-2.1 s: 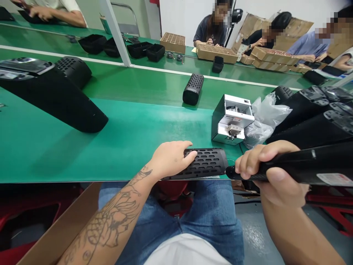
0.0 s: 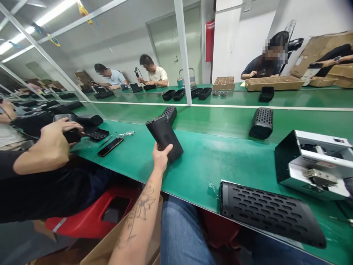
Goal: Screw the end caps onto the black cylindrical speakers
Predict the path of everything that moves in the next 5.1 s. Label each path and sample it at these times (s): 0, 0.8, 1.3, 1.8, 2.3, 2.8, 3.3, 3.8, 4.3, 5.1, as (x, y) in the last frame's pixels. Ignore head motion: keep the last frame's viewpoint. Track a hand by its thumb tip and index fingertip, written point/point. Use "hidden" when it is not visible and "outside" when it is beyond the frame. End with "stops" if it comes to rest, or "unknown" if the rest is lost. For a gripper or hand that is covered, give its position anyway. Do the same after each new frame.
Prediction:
black electric screwdriver: hidden hidden hidden hidden outside outside outside outside (352, 264) (294, 211)
black cylindrical speaker: (268, 212) (268, 212) (268, 212) (268, 212) (255, 206) (256, 205) (256, 206) (258, 206) (257, 207) (249, 204)
black cylindrical speaker: (164, 138) (209, 111) (226, 115) (238, 133) stops
left hand: (171, 143)/(164, 140) (214, 117)/(201, 112) (226, 112)/(221, 112) (219, 180)/(224, 167) (234, 216)/(229, 179) (234, 218)/(228, 179) (234, 219)/(227, 181) (234, 220)/(226, 181) (238, 223)/(229, 181) (241, 223)/(231, 182)

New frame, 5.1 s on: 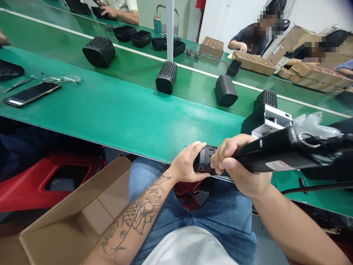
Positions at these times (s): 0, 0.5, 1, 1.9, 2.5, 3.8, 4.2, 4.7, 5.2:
black electric screwdriver: (276, 152) outside (335, 130) outside outside outside (349, 168) (328, 166) (336, 163)
black cylindrical speaker: (218, 160) (221, 161) (225, 175) (221, 157) (220, 158) (225, 160) stops
left hand: (209, 175)/(207, 144) (209, 175)/(203, 147) (226, 205)/(240, 208) (233, 175)/(234, 146) (233, 174)/(233, 146) (221, 174)/(227, 145) stops
right hand: (219, 161)/(225, 156) (299, 157)/(295, 146) (302, 121)/(308, 124) (334, 177)/(337, 169) (305, 169)/(310, 170) outside (282, 162)/(289, 158) (267, 164)/(275, 163) (307, 152)/(311, 149)

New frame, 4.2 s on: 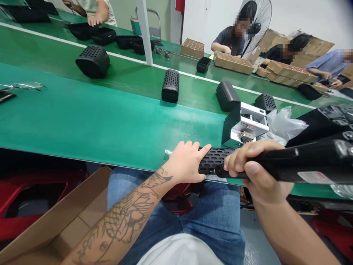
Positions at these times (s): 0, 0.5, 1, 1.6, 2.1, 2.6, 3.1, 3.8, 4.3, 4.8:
black electric screwdriver: (295, 164) (280, 162) (287, 159) (310, 129) (260, 172) (240, 165) (227, 140) (240, 166) (309, 133) (282, 130)
black cylindrical speaker: (207, 161) (204, 160) (207, 161) (211, 159) (200, 162) (192, 164) (191, 163) (194, 162) (170, 95) (189, 72)
left hand: (204, 175)/(208, 146) (204, 176)/(208, 147) (204, 176)/(207, 146) (200, 171)/(204, 143) (192, 177)/(189, 148) (192, 176)/(189, 148) (193, 177)/(190, 149) (190, 180)/(190, 149) (162, 119)/(144, 106) (181, 93)/(170, 80)
right hand: (242, 162)/(249, 157) (230, 165)/(239, 163) (264, 150)/(269, 146) (286, 121)/(289, 124) (212, 180)/(219, 168) (195, 168)/(203, 161) (188, 153)/(198, 148) (189, 188)/(199, 171) (290, 121)/(294, 126) (259, 125)/(262, 128)

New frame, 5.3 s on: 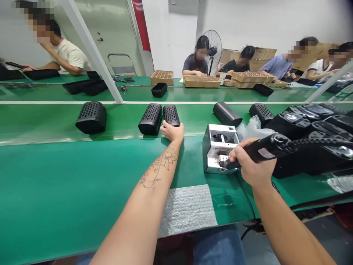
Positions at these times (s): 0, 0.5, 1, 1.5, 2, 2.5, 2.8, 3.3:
black electric screwdriver: (259, 151) (274, 188) outside (297, 258) (281, 247) (287, 216) (256, 157) outside
black cylindrical speaker: (172, 117) (153, 183) (179, 223) (178, 221) (179, 221) stops
left hand: (181, 125)/(164, 120) (153, 206)/(139, 172) (157, 247)/(162, 206) (158, 243)/(162, 207) (159, 244)/(162, 207) (162, 244)/(162, 205) (166, 241)/(156, 198) (170, 241)/(161, 203)

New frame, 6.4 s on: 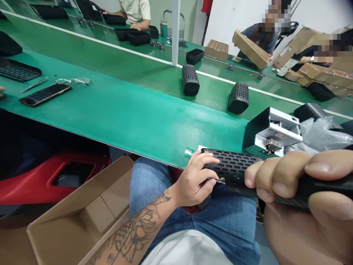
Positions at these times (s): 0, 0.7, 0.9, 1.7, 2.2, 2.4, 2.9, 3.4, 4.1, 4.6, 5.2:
black electric screwdriver: (301, 188) (272, 172) (269, 173) outside outside outside outside outside outside outside (335, 167)
black cylindrical speaker: (232, 169) (221, 166) (221, 166) (227, 173) (232, 174) (227, 161) (227, 161) (227, 160) (228, 162) stops
left hand: (211, 181)/(217, 180) (208, 181)/(212, 152) (208, 180)/(213, 152) (214, 209)/(214, 195) (235, 201)/(250, 170) (241, 181)/(238, 150) (241, 181)/(237, 150) (242, 181)/(237, 150) (242, 183)/(238, 149) (225, 177)/(231, 148) (225, 176)/(231, 149)
right hand: (326, 197)/(320, 178) (236, 170)/(247, 168) (230, 176)/(241, 175) (330, 125)/(342, 129) (331, 132)/(342, 136) outside (330, 177)/(340, 179) (312, 179)/(323, 184) (319, 123)/(326, 132) outside (270, 163)/(282, 164)

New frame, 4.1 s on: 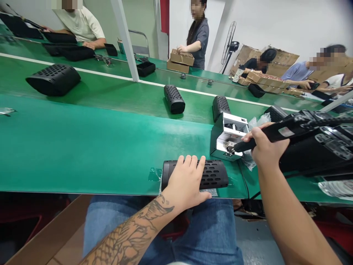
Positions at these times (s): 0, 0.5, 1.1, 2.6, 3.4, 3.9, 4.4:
black electric screwdriver: (273, 133) (280, 194) (249, 176) (244, 209) (196, 190) (200, 188) (291, 172)
black cylindrical speaker: (195, 174) (197, 175) (195, 175) (196, 177) (189, 178) (188, 178) (174, 167)
left hand: (210, 194)/(203, 158) (193, 193)/(196, 159) (193, 191)/(195, 160) (180, 195)/(174, 163) (180, 196)/(175, 164) (180, 197)/(174, 164) (154, 179)/(152, 155)
right hand: (251, 126)/(258, 132) (278, 188)/(283, 177) (206, 181)/(217, 178) (252, 215)/(249, 185) (154, 199)/(175, 189) (153, 211)/(164, 198) (337, 216)/(279, 190)

